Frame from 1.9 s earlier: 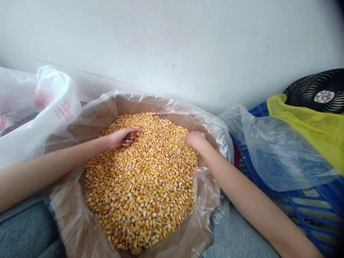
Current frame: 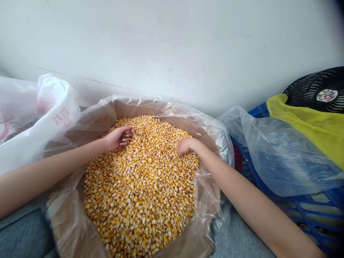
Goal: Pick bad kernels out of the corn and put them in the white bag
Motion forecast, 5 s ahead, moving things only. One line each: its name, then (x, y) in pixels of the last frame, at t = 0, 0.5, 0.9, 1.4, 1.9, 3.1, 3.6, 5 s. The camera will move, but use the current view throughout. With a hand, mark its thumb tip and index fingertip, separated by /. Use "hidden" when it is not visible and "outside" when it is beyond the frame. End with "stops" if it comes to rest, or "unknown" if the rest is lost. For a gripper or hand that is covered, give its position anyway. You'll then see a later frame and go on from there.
handful of brown peanut-like pieces: (123, 138) (123, 136) (119, 132) (119, 133) (119, 131) (122, 136) (121, 139) (123, 140)
left hand: (133, 128)/(132, 132) (133, 127)/(132, 131) (128, 120)/(127, 124) (129, 122)/(127, 126) (127, 121)/(127, 125) (131, 126)/(132, 130) (132, 128)/(133, 131) (135, 132)/(134, 135)
right hand: (178, 157)/(182, 156) (164, 165)/(165, 163) (148, 129)/(151, 130) (173, 157)/(177, 157) (173, 156)/(176, 158) (154, 135)/(157, 142) (173, 150)/(176, 153) (164, 166)/(168, 165)

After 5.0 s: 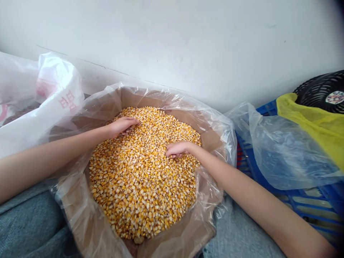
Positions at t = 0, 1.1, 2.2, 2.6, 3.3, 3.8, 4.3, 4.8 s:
right hand: (167, 158)/(171, 157) (161, 151)/(164, 151) (159, 145)/(158, 150) (177, 151)/(178, 151) (173, 154)/(175, 156) (159, 150)/(163, 151) (175, 141)/(173, 143) (176, 157)/(176, 157)

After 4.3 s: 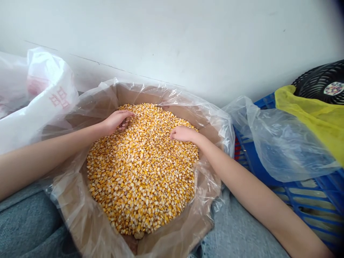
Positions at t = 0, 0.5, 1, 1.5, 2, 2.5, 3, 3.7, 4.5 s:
handful of brown peanut-like pieces: hidden hidden hidden hidden hidden hidden (161, 136) (165, 134) (171, 132)
left hand: (134, 115)/(135, 117) (135, 116)/(136, 119) (136, 117)/(137, 120) (135, 117)/(137, 119) (135, 116)/(136, 119) (135, 116)/(136, 119) (135, 117)/(136, 119) (139, 117)/(138, 116) (152, 155)/(151, 157)
right hand: (174, 138)/(171, 140) (175, 153)/(175, 153) (174, 165)/(177, 166) (151, 163)/(154, 162) (171, 158)/(174, 158) (158, 167)/(163, 160) (159, 143)/(157, 143) (163, 162)/(167, 163) (164, 125)/(166, 130)

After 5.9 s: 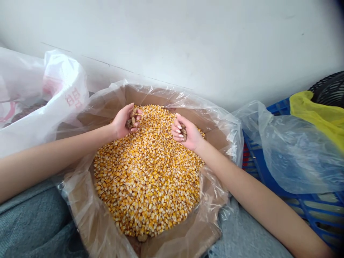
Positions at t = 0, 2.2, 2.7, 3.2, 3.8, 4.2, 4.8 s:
handful of brown peanut-like pieces: (132, 120) hidden hidden (124, 131) (122, 127) (122, 127) (120, 125)
left hand: (136, 107)/(140, 113) (144, 165)/(141, 165) (126, 154)/(121, 155) (139, 124)/(135, 125) (134, 121)/(133, 121) (134, 121)/(135, 122) (132, 118)/(132, 119)

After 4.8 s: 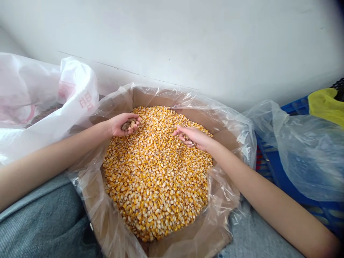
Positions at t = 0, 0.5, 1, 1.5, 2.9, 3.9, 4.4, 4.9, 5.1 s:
handful of brown peanut-like pieces: (128, 125) (128, 125) (124, 120) (126, 123) (126, 126) hidden hidden hidden hidden
left hand: (140, 119)/(139, 119) (139, 118)/(138, 119) (134, 111)/(133, 114) (133, 109)/(133, 117) (140, 115)/(141, 121) unknown
right hand: (178, 127)/(175, 136) (184, 140)/(187, 143) (182, 130)/(185, 136) (183, 123)/(183, 133) (174, 129)/(178, 141) (181, 163)/(185, 168) (172, 167)/(170, 168) unknown

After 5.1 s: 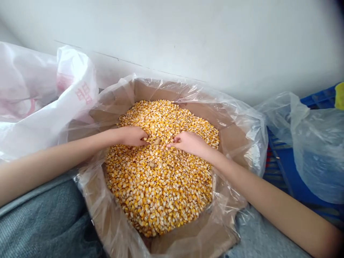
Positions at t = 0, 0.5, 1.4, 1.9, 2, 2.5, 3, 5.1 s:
handful of brown peanut-like pieces: hidden (143, 129) (150, 137) (142, 128) (142, 128) (142, 129) (140, 126) hidden
handful of brown peanut-like pieces: hidden hidden (176, 140) (163, 154) (161, 159) (158, 157) (170, 155) hidden
left hand: (150, 143)/(143, 145) (153, 138)/(144, 138) (158, 144)/(156, 143) (151, 116)/(150, 127) (152, 117)/(151, 127) (151, 121)/(149, 129) (150, 112)/(145, 125) (156, 134)/(151, 140)
right hand: (168, 144)/(176, 145) (154, 158)/(160, 157) (170, 131)/(173, 140) (155, 161)/(155, 162) (156, 165)/(152, 163) (150, 163)/(150, 162) (161, 144)/(163, 154) (164, 141)/(163, 141)

